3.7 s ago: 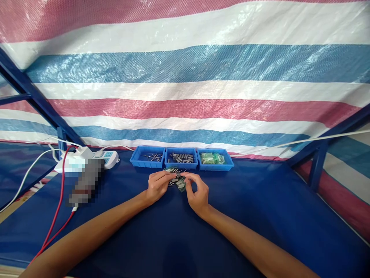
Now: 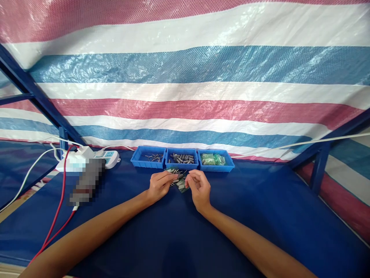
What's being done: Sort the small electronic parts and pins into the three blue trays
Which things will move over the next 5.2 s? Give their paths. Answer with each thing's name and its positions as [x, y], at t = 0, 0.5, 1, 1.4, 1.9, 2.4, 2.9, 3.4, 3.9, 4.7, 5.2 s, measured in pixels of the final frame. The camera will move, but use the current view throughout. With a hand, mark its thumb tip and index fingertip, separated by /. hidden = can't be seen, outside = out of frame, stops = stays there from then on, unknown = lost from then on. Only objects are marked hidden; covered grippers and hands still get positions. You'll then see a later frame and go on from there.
right hand: [189, 177]/[189, 173] [188, 178]/[189, 173] [187, 178]/[187, 174] [187, 178]/[187, 175] [188, 178]/[186, 174] [187, 178]/[185, 175] [187, 177]/[185, 176] [185, 179]/[181, 177] [186, 177]/[183, 179] [184, 179]/[181, 177] [185, 179]/[183, 175]

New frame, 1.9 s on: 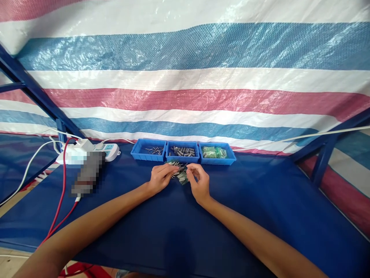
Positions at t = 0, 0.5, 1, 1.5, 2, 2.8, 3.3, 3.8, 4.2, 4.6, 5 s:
thin metal pin: [179, 168] [179, 168] [179, 167] [180, 167] [180, 166] [176, 164] [177, 164] [178, 164] [177, 161] [158, 143] hidden
left hand: [176, 171]/[179, 169] [175, 171]/[179, 168] [175, 170]/[179, 168] [175, 170]/[178, 168] [177, 171]/[179, 165] [172, 168]/[177, 165] [174, 168]/[178, 164] [174, 168]/[179, 164] [173, 166]/[177, 160] [157, 143]/[154, 137] [160, 143]/[158, 137]

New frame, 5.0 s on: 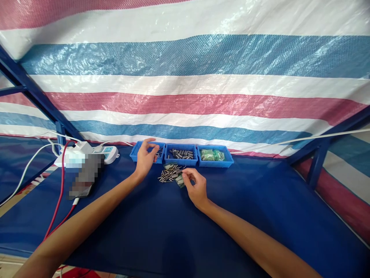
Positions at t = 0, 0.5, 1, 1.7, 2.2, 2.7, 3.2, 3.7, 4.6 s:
left hand: [159, 145]/[157, 139] [174, 176]/[171, 176] [175, 175]/[172, 176] [177, 174]/[177, 170] stops

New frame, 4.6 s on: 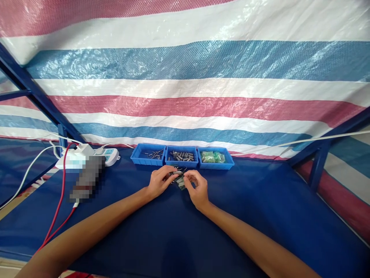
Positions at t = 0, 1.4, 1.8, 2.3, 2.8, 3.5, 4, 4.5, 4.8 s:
right hand: [185, 178]/[184, 176] [186, 177]/[184, 175] [187, 177]/[184, 175] [185, 176]/[183, 175] [185, 176]/[181, 173] [182, 177]/[179, 172] [184, 175]/[183, 173] [187, 175]/[187, 169] [187, 175]/[186, 170]

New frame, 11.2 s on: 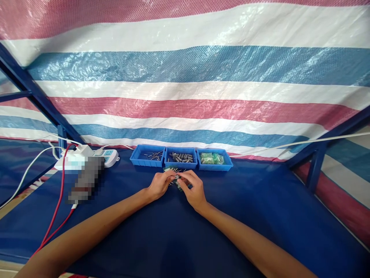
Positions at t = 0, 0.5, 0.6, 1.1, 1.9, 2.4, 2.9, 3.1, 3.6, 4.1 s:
small silver cylindrical connector: [177, 177] [180, 174] [180, 174] [182, 172] [177, 147] [176, 151] stops
right hand: [180, 180]/[176, 174] [184, 177]/[182, 173] [184, 176]/[182, 172] [184, 174]/[182, 171] [176, 148]/[176, 149] [175, 151]/[174, 151] stops

